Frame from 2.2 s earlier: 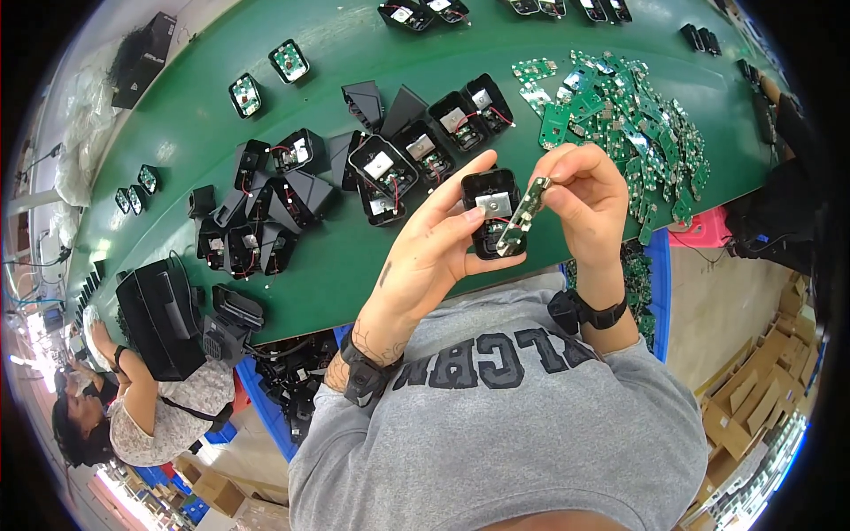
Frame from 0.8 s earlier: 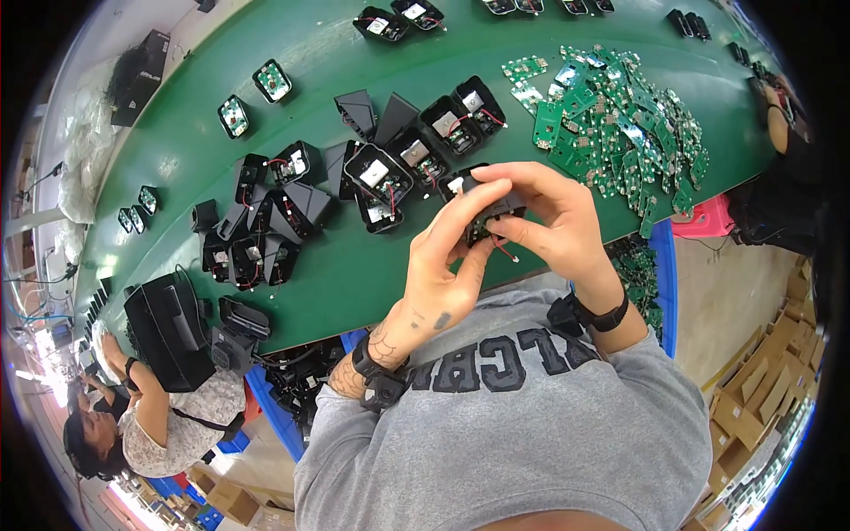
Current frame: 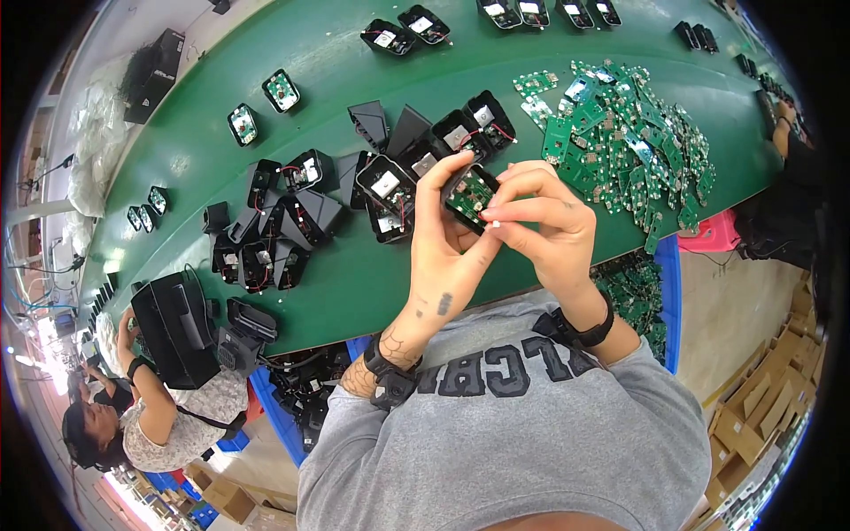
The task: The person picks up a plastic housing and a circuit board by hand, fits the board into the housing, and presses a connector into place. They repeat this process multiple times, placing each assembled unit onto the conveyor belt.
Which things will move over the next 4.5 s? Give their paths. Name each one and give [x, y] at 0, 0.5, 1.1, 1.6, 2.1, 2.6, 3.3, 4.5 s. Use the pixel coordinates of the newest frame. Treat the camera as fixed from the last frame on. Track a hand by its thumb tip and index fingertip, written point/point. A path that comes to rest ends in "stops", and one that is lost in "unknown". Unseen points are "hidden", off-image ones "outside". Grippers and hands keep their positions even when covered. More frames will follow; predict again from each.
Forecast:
black plastic housing: [473, 198] [472, 208] [478, 208] [482, 212] [467, 235] [460, 201] [319, 76] [280, 99]
green circuit board: [471, 200] [469, 207] [494, 205] [478, 219] [462, 233] [465, 200] hidden [278, 97]
black plastic housing: [388, 37] [388, 37] [388, 37] [388, 37] [388, 37] [388, 37] [388, 37] [410, 188]
green circuit board: [535, 82] [535, 82] [535, 82] [535, 82] [535, 82] [535, 82] [535, 82] [558, 170]
left hand: [509, 227]/[459, 153] [480, 227]/[448, 178] [487, 238]/[478, 180] [491, 245]/[480, 181] [444, 229]/[478, 217] [470, 229]/[448, 172] [319, 95]/[309, 61] [411, 169]/[427, 121]
right hand: [490, 230]/[492, 216] [511, 222]/[508, 216] [512, 221]/[519, 216] [509, 228]/[518, 210] [513, 255]/[499, 245] [490, 211]/[492, 198] [524, 137]/[510, 123] [561, 150]/[566, 120]

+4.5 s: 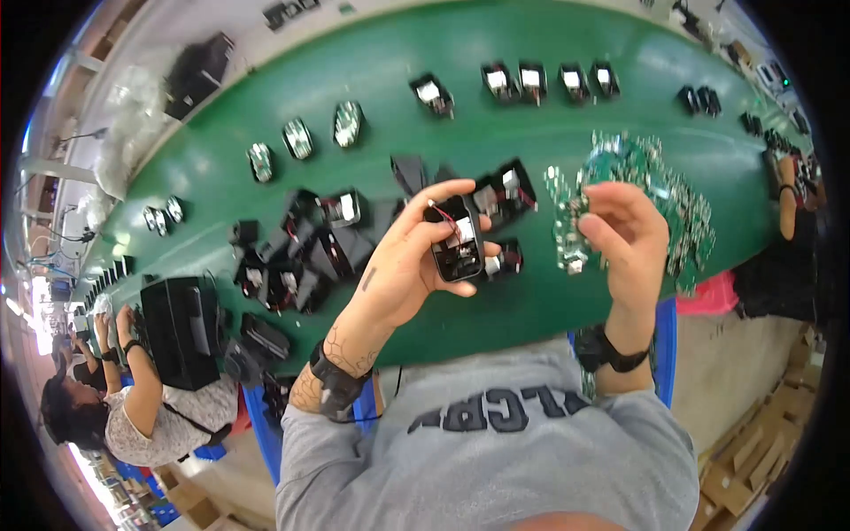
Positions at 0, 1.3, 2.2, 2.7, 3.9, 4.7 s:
black plastic housing: [454, 239] [495, 267] [490, 273] [496, 281] [484, 258] [477, 264]
green circuit board: [571, 236] [503, 281] [495, 279] [499, 286] [485, 261] [484, 269]
left hand: [447, 223]/[465, 182] [512, 316]/[496, 226] [516, 314]/[494, 230] [511, 311]/[479, 220] [508, 290]/[483, 221] [483, 287]/[455, 247]
right hand: [575, 219]/[583, 194] [515, 278]/[520, 253] [507, 272]/[510, 252] [509, 280]/[493, 238] [495, 292]/[496, 263] [509, 284]/[514, 279]

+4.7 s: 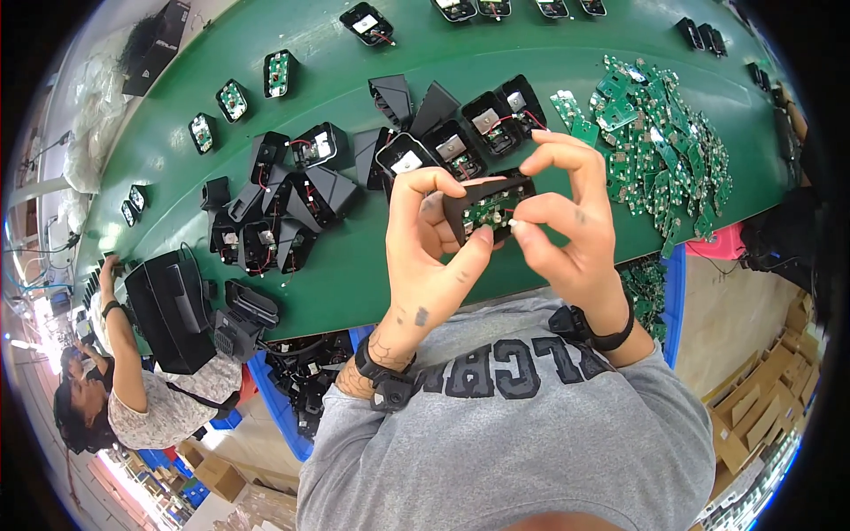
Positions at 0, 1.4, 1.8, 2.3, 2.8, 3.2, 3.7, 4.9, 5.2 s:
black plastic housing: [487, 210] [477, 231] [488, 231] [491, 224] [388, 220] [289, 224] [313, 190] [276, 100] [266, 73]
green circuit board: [493, 211] [476, 230] [486, 229] [487, 223] [400, 217] [290, 226] [318, 192] [273, 99] [262, 72]
black plastic housing: [367, 24] [367, 24] [367, 24] [367, 24] [367, 24] [367, 24] [367, 24] [320, 27] [411, 128]
green circuit board: [584, 133] [584, 133] [584, 133] [584, 133] hidden hidden hidden [568, 160] [462, 192]
left hand: [490, 230]/[452, 182] [448, 223]/[484, 198] [462, 222]/[492, 202] [472, 231]/[501, 196] [437, 229]/[418, 163] [346, 235]/[313, 184] [314, 210]/[297, 160] [332, 31]/[328, 14] [411, 134]/[399, 77]
right hand: [521, 225]/[528, 220] [522, 254]/[505, 246] [519, 255]/[517, 253] [521, 254]/[510, 259] [476, 219]/[472, 210] [372, 226]/[363, 217] [489, 183]/[470, 154] [583, 154]/[571, 141] [492, 183]/[489, 177]

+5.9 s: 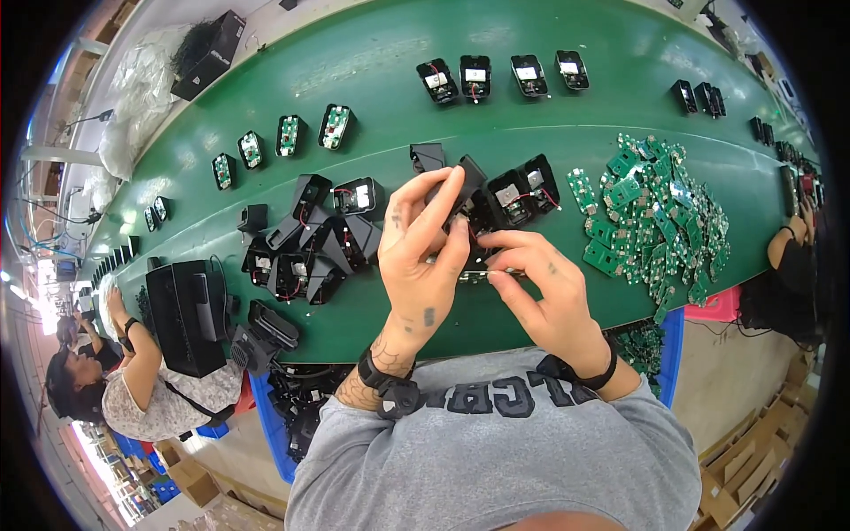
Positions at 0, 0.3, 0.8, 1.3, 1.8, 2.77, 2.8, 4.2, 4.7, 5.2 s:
black plastic housing: [452, 212] [461, 204] [473, 236] [473, 244] [490, 252] [514, 267] [518, 267] [502, 244] [499, 254] [492, 241]
green circuit board: [481, 275] [487, 286] [586, 223] [543, 269] [515, 274] [511, 270] [516, 269] [497, 244] [500, 255] [497, 245]
left hand: [456, 221]/[456, 173] [462, 222]/[470, 175] [447, 219]/[454, 179] [448, 231]/[466, 203] [469, 242]/[484, 212] [517, 303]/[506, 206] [519, 300]/[506, 205] [501, 277]/[475, 216] [510, 273]/[497, 214] [494, 261]/[475, 221]
right hand: [499, 274]/[501, 265] [503, 278]/[501, 274] [591, 209]/[578, 177] [556, 267]/[547, 226] [530, 278]/[522, 234] [515, 275]/[508, 220] [517, 272]/[510, 216] [515, 283]/[505, 265] [524, 264]/[523, 244] [522, 257]/[516, 248]

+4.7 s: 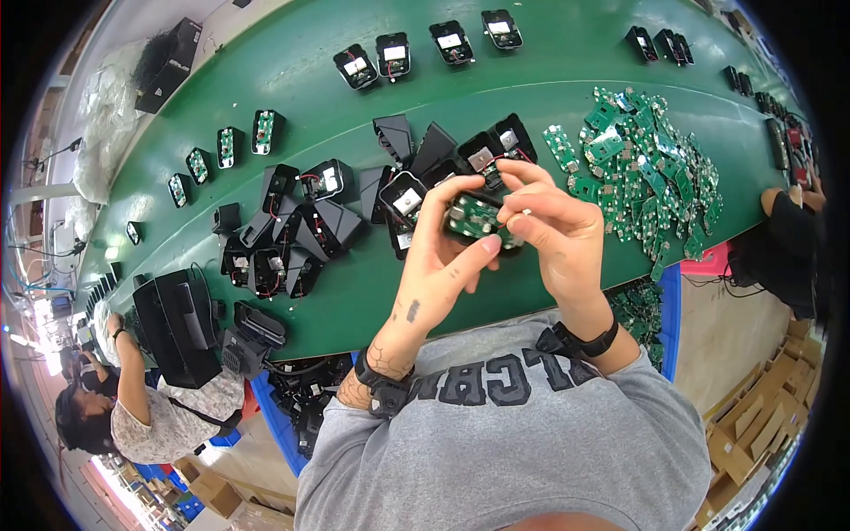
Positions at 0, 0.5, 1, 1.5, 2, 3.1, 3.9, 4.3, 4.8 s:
black plastic housing: [478, 220] [469, 207] [462, 207] [464, 205] [463, 216] [474, 221] [469, 217] [454, 204] [294, 129]
green circuit board: [478, 220] [474, 211] [468, 210] [464, 209] hidden [486, 221] [482, 213] [454, 204] [354, 160]
left hand: [492, 239]/[471, 178] [473, 228]/[448, 187] [463, 226]/[439, 186] [462, 227]/[439, 187] [483, 240]/[452, 196] [488, 234]/[466, 198] [483, 232]/[454, 194] [451, 211]/[430, 182] [284, 123]/[282, 98]
right hand: [506, 228]/[502, 206] [502, 221]/[496, 211] [500, 227]/[494, 219] [499, 224]/[494, 215] [499, 227]/[499, 222] [507, 229]/[506, 219] [506, 222]/[514, 210] [503, 234]/[482, 203] [566, 152]/[563, 124]

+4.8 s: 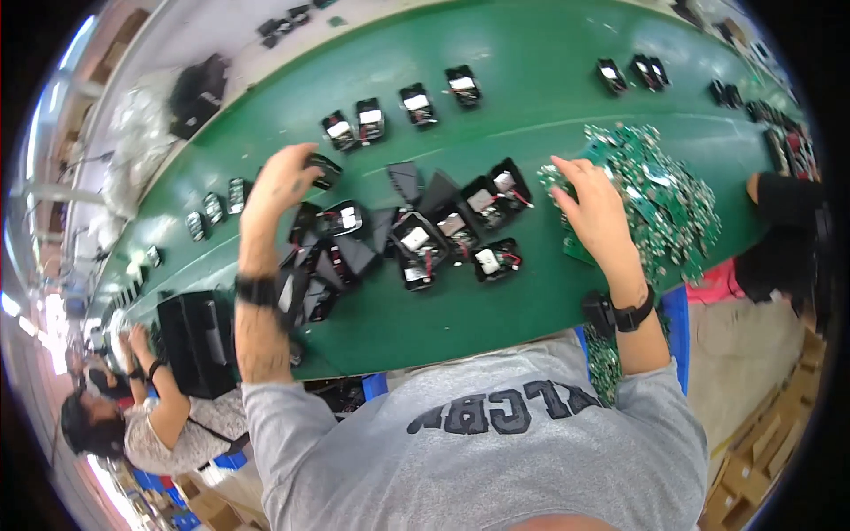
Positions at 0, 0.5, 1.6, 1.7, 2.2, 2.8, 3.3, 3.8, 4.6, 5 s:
black plastic housing: [320, 171] [300, 179] stops
green circuit board: [372, 205] [298, 177] stops
black plastic housing: [339, 130] [341, 135] [459, 133] [474, 134] [509, 229] [512, 381] [477, 371] [387, 330] [432, 242] [466, 237]
green circuit board: [551, 181] [551, 181] [551, 181] [551, 181] [551, 181] [551, 181] [551, 181] [557, 173] [485, 247] [495, 255]
left hand: [312, 165]/[310, 142] [339, 126]/[333, 120] [458, 154]/[447, 130] [466, 161]/[460, 140] [502, 244]/[504, 219] [473, 322]/[506, 313] [460, 340]/[480, 273] [406, 321]/[385, 246] [450, 266]/[420, 196] [475, 268]/[452, 192]
right hand: [561, 191]/[557, 166] [564, 191]/[557, 168] [557, 189]/[559, 161] [556, 187]/[562, 148] [506, 278]/[495, 189] [530, 389]/[506, 309] [561, 178]/[558, 158] [555, 183]/[557, 155] [485, 220]/[488, 204] [504, 235]/[503, 221]

